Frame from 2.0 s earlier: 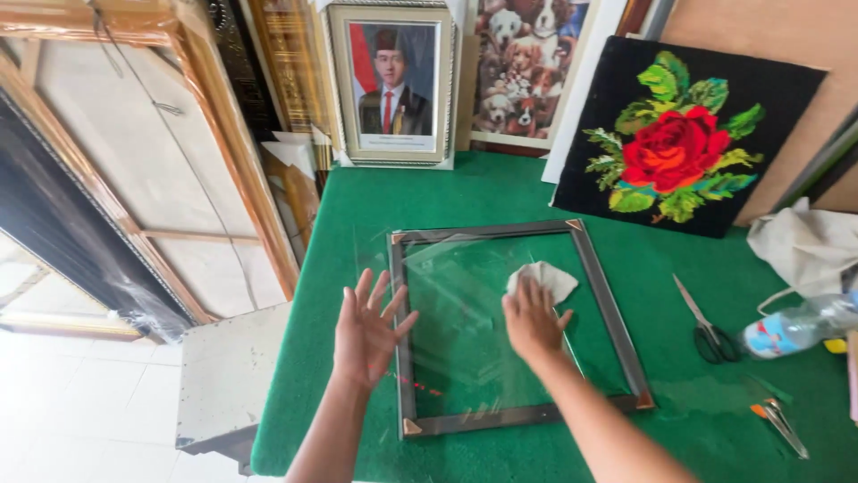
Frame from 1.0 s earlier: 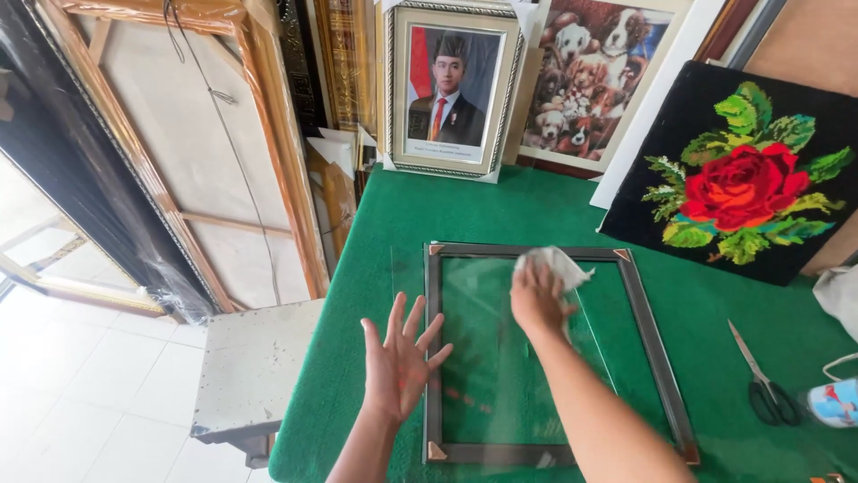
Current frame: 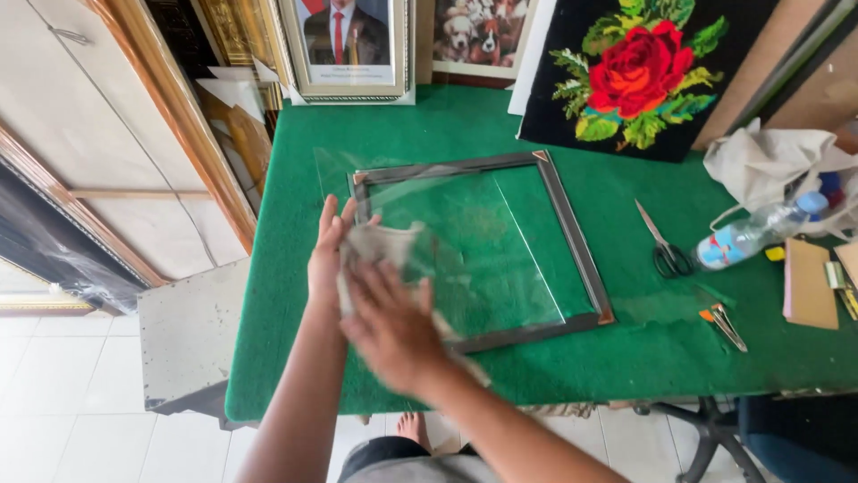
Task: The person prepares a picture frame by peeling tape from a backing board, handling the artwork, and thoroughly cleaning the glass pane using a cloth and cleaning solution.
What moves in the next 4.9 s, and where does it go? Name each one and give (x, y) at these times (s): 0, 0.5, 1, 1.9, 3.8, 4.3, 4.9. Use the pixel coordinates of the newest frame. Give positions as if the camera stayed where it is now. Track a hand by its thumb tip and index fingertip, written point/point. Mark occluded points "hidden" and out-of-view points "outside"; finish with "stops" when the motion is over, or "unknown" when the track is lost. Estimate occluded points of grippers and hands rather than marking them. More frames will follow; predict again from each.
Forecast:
clear glass pane: (436, 252) (439, 258) (442, 261) (386, 279) (510, 206) (522, 217) (483, 240)
light grey cleaning cloth: (382, 262) (425, 285) (495, 273) (340, 292) (475, 222) (475, 198) (487, 197)
empty dark grey picture frame: (476, 252) (476, 252) (476, 252) (476, 252) (611, 61) (612, 47) (612, 47)
left hand: (343, 220)/(331, 197) (337, 228)/(331, 208) (328, 227)/(332, 209) (248, 295)/(235, 263) (406, 225)/(398, 197) (426, 189)/(414, 172) (352, 189)/(376, 171)
right hand: (368, 314)/(373, 268) (399, 333)/(397, 293) (455, 298)/(464, 267) (511, 228)/(505, 198) outside (478, 251)/(464, 219) (448, 199)/(455, 174)

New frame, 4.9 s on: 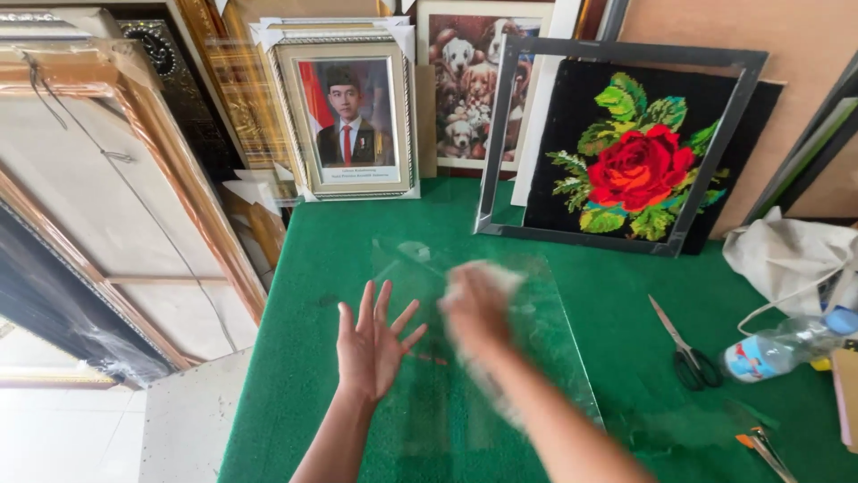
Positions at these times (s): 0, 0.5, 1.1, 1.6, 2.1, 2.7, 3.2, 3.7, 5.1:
clear glass pane: (476, 352) (461, 334) (448, 323) (444, 319) (445, 313) (458, 325) (453, 328) (458, 338) (497, 317)
light grey cleaning cloth: (485, 298) (409, 256) (386, 246) (528, 282) (520, 271) (500, 312) (554, 379) (555, 393) (608, 284)
left hand: (342, 303)/(370, 278) (344, 287)/(373, 268) (340, 286)/(365, 264) (348, 282)/(362, 266) (350, 276)/(361, 263) (364, 282)/(368, 269) (385, 294)/(376, 272) (366, 289)/(374, 275) (398, 295)/(404, 270)
right hand: (446, 300)/(453, 274) (366, 255)/(379, 229) (351, 253)/(356, 229) (504, 254)/(520, 239) (496, 240)/(516, 231) (466, 297)/(489, 275) (531, 354)/(554, 333) (536, 372)/(559, 351) (624, 195)/(612, 224)

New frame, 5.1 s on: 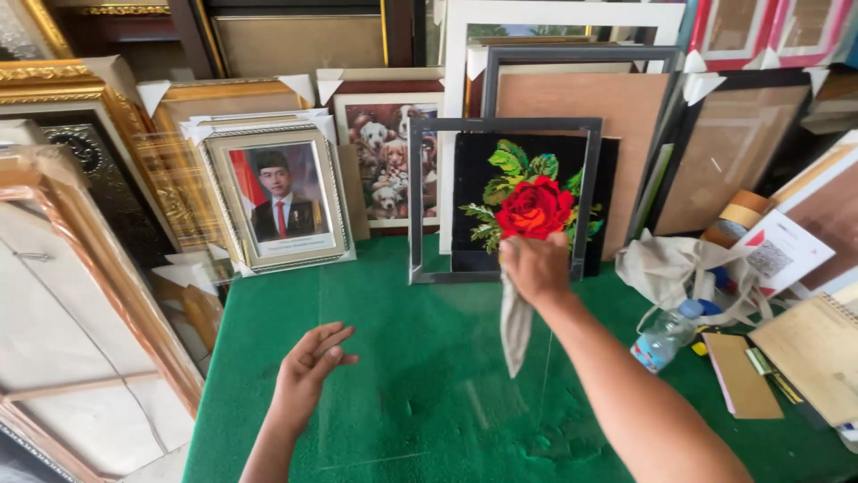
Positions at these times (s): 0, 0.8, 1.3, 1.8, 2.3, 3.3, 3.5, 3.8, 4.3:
clear glass pane: (429, 356) (466, 298) (481, 322) (466, 343) (482, 330) (455, 331) (463, 337) (456, 335) (452, 281)
light grey cleaning cloth: (516, 311) (556, 264) (452, 298) (571, 285) (600, 267) (590, 252) (576, 288) (554, 295) (533, 191)
left hand: (338, 349)/(342, 327) (349, 418)/(356, 371) (397, 268)/(415, 271) (385, 277)/(402, 277) (385, 298)/(403, 292) (322, 291)/(344, 293) (327, 290)/(345, 291) (333, 291)/(352, 292) (377, 285)/(382, 266)
right hand: (511, 238)/(512, 262) (599, 162)/(576, 205) (404, 232)/(432, 248) (567, 225)/(577, 234) (670, 219)/(625, 224) (592, 232)/(597, 258) (638, 237)/(600, 247) (601, 246)/(565, 249) (566, 134)/(538, 176)

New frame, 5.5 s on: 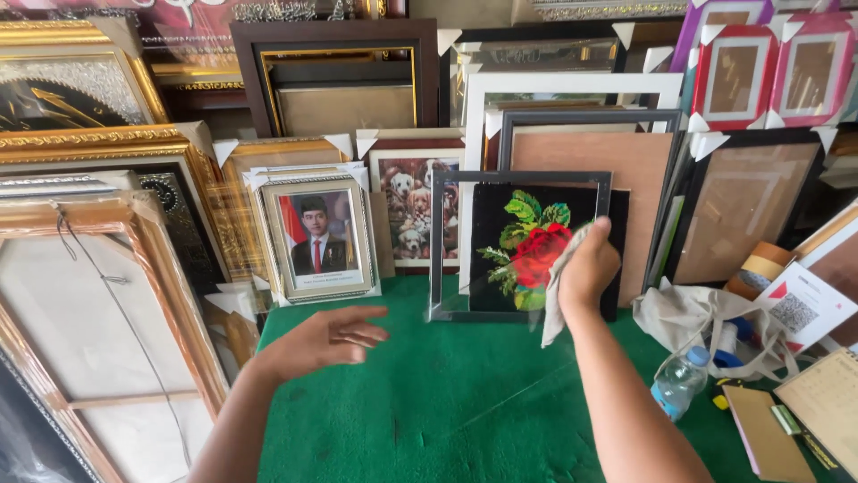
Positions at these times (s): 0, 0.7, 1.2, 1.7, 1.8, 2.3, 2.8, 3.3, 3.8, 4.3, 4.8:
clear glass pane: (456, 329) (474, 324) (487, 331) (466, 298) (453, 304) (393, 400) (392, 418) (377, 417) (369, 420) (365, 424) (355, 427)
light grey cleaning cloth: (560, 282) (513, 294) (628, 296) (472, 318) (473, 317) (429, 482) (405, 471) (354, 432) (322, 424) (337, 444) (407, 399)
left hand: (372, 357)/(385, 310) (378, 282)/(378, 287) (377, 269)/(385, 273) (399, 245)/(404, 245) (395, 237)/(395, 236) (329, 379)/(308, 353) (315, 410)/(293, 388) (286, 418)/(274, 397) (261, 426)/(271, 404) (252, 413)/(271, 393) (254, 419)/(266, 400)
right hand: (602, 224)/(571, 245) (489, 261)/(498, 274) (689, 246)/(668, 265) (479, 295)/(473, 284) (474, 296)/(470, 277) outside/(419, 450) (390, 426)/(389, 393) (314, 477)/(316, 423) (285, 471)/(279, 429) outside/(285, 464) (375, 403)/(386, 380)

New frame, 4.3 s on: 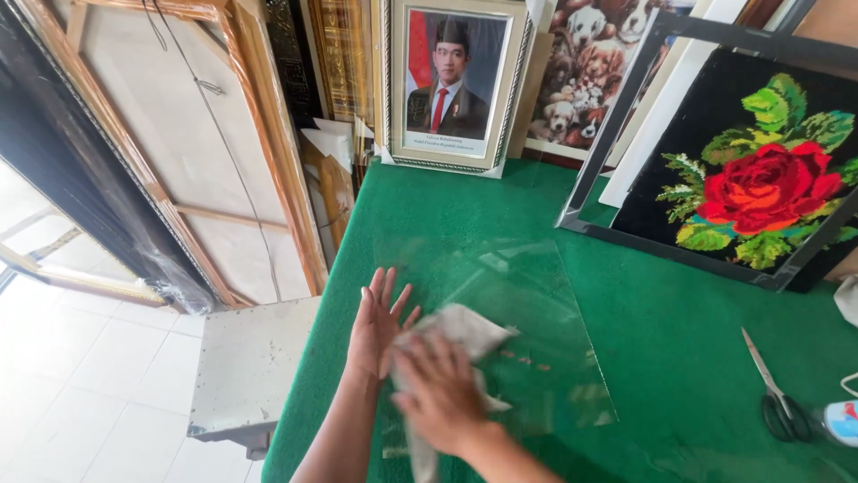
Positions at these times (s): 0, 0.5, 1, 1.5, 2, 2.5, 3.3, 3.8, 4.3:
clear glass pane: (485, 335) (471, 333) (468, 327) (473, 330) (475, 330) (478, 327) (523, 339) (657, 371) (609, 338)
light grey cleaning cloth: (453, 349) (542, 327) (489, 265) (461, 294) (435, 348) (419, 368) (503, 323) (534, 227) (675, 287)
left hand: (364, 289)/(381, 268) (362, 293)/(372, 271) (361, 290)/(371, 267) (357, 288)/(372, 268) (367, 290)/(371, 268) (391, 286)/(375, 260) (447, 272)/(424, 218) (561, 273)/(564, 238) (549, 227)/(570, 233)
right hand: (396, 397)/(395, 353) (489, 308)/(505, 285) (445, 253)/(453, 231) (426, 297)/(426, 273) (389, 385)/(383, 347) (364, 430)/(365, 372) (474, 372)/(479, 321) (658, 152)/(649, 124) (766, 252)/(762, 246)

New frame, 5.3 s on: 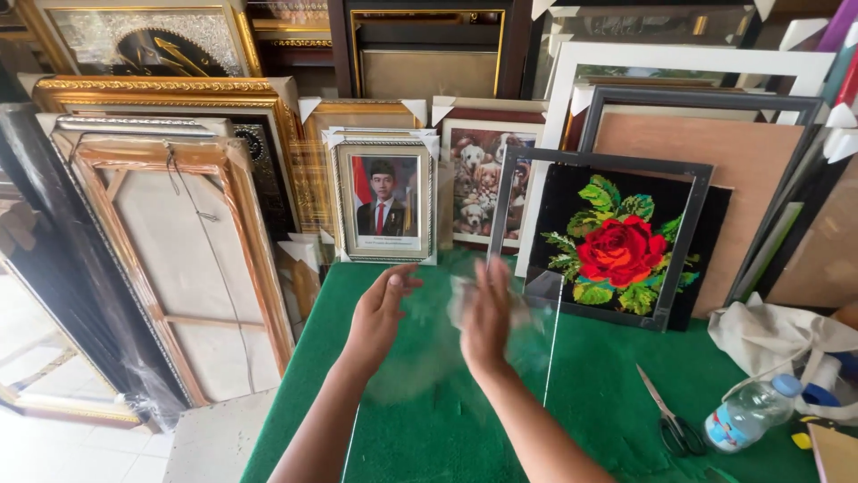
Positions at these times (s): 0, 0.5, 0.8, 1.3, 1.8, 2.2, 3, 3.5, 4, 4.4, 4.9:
clear glass pane: (463, 369) (474, 361) (487, 364) (488, 350) (572, 247) (579, 240) (583, 242) (569, 240) stops
light grey cleaning cloth: (472, 302) (535, 280) (638, 308) (645, 434) (645, 434) (645, 434) (645, 434) (645, 434) (645, 434) (645, 434) hidden
left hand: (393, 278)/(416, 265) (408, 280)/(428, 288) (423, 275)/(437, 293) (428, 264)/(407, 284) (495, 206)/(480, 216) (513, 196)/(498, 204) (537, 236)/(515, 216) (549, 463)/(544, 421) outside outside outside
right hand: (478, 294)/(478, 263) (537, 266)/(540, 282) (664, 304)/(654, 326) (596, 353)/(586, 361) (681, 230)/(691, 238) (667, 231)/(670, 241) (659, 235)/(664, 228) (683, 455)/(664, 443) outside outside outside

